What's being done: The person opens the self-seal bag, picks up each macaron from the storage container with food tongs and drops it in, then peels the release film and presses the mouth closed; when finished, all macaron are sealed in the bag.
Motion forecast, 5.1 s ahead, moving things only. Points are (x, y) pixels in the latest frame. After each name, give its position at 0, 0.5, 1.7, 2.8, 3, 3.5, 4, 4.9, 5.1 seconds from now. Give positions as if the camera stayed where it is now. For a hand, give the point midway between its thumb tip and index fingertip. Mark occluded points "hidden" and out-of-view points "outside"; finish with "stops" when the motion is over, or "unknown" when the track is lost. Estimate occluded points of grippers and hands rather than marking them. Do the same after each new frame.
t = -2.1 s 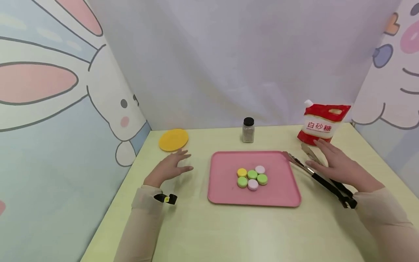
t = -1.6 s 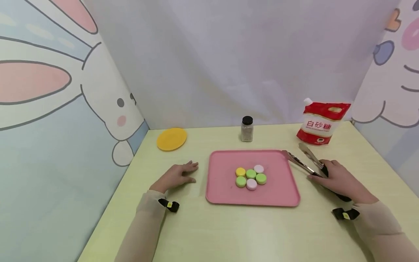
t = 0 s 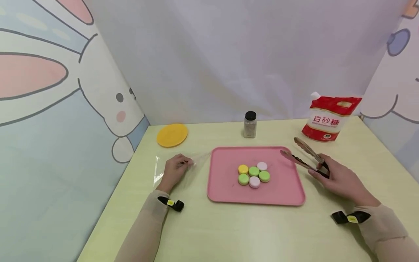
metal food tongs with black handles: (313, 163) (305, 167) (301, 167) (267, 163) (268, 161) (245, 157) (226, 157) (213, 160) (215, 159)
clear self-seal plastic bag: (183, 166) (182, 166) (185, 161) (196, 164) (197, 164) (197, 163) (196, 162) (192, 160) (191, 160)
yellow macaron: (243, 169) (243, 169) (243, 169) (244, 163) (245, 160) (224, 157) (208, 157) (204, 166) (203, 168)
right hand: (317, 169) (309, 178) (304, 174) (270, 168) (271, 166) (247, 162) (227, 160) (216, 164) (217, 162)

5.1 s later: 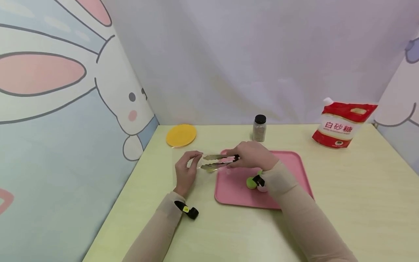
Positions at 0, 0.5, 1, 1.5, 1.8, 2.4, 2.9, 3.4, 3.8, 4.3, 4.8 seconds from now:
metal food tongs with black handles: (225, 160) (235, 153) (247, 146) (277, 151) (291, 160) (296, 167) (293, 165) (292, 163) (286, 162) (261, 163) (239, 164)
clear self-seal plastic bag: (201, 160) (198, 161) (202, 165) (203, 165) (203, 163) (208, 169) stops
pale pink macaron: (271, 171) (271, 171) (271, 171) (271, 171) (271, 171) (271, 169) (269, 165) (267, 161) (260, 160) (236, 162) (219, 165)
left hand: (200, 156) (194, 153) (204, 159) (200, 154) (199, 149) (212, 160) stops
right hand: (226, 164) (236, 157) (248, 152) (280, 160) (294, 168) (301, 172) (297, 172) (296, 168) (288, 168) (263, 168) (241, 167)

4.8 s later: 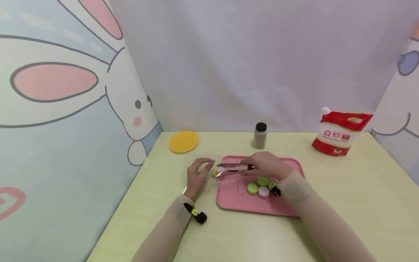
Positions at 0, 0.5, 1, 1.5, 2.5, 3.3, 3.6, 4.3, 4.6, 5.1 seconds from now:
metal food tongs with black handles: (241, 168) (229, 167) (232, 168) (246, 163) (276, 162) (280, 178) (277, 185) (274, 188) (274, 188) (276, 183)
pale pink macaron: (221, 170) (218, 171) (215, 173) stops
right hand: (242, 172) (230, 172) (231, 170) (247, 165) (277, 167) (281, 181) (279, 188) stops

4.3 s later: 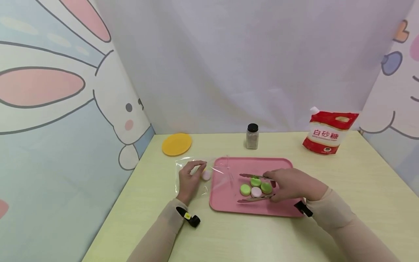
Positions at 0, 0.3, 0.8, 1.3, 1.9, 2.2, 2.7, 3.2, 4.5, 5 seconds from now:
metal food tongs with black handles: (266, 188) (266, 189) (268, 184) (270, 180) (269, 174) (269, 169) (243, 169) (221, 175) (222, 175) (231, 171)
green macaron: (245, 190) (245, 190) (247, 184) (248, 178) (246, 172) (245, 167) (224, 168) (204, 177) (200, 182) (201, 185)
right hand: (269, 191) (270, 191) (271, 189) (274, 185) (275, 182) (272, 179) (245, 174) (222, 180) (225, 181) (233, 175)

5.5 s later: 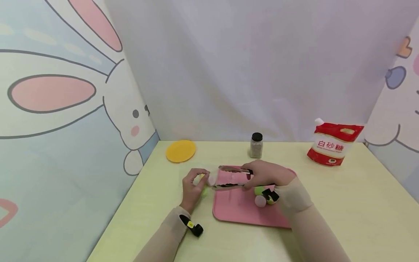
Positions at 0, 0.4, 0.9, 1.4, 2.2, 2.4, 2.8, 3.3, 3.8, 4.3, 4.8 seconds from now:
metal food tongs with black handles: (238, 178) (249, 173) (279, 178) (294, 185) (288, 181) (281, 184) stops
green macaron: (259, 190) (259, 190) (259, 190) (259, 190) (259, 184) (258, 184) (258, 184) (258, 184) (258, 184) (258, 184) (259, 180)
right hand: (243, 182) (254, 182) (282, 184) (298, 191) (291, 187) (285, 191) (285, 191) stops

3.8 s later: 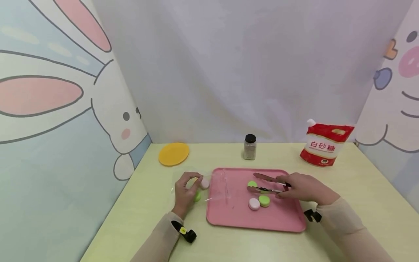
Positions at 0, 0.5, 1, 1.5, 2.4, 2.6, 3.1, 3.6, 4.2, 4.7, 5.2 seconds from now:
metal food tongs with black handles: (276, 186) (276, 186) (276, 186) (276, 183) (274, 177) (272, 177) (251, 176) (228, 182) (224, 188) (227, 184) (231, 182)
green macaron: (252, 186) (252, 186) (253, 182) (253, 179) (251, 173) (248, 173) (227, 174) (208, 183) (202, 191) stops
right hand: (278, 193) (279, 195) (279, 195) (281, 192) (280, 186) (277, 185) (254, 185) (234, 189) (229, 196) (229, 193) (233, 188)

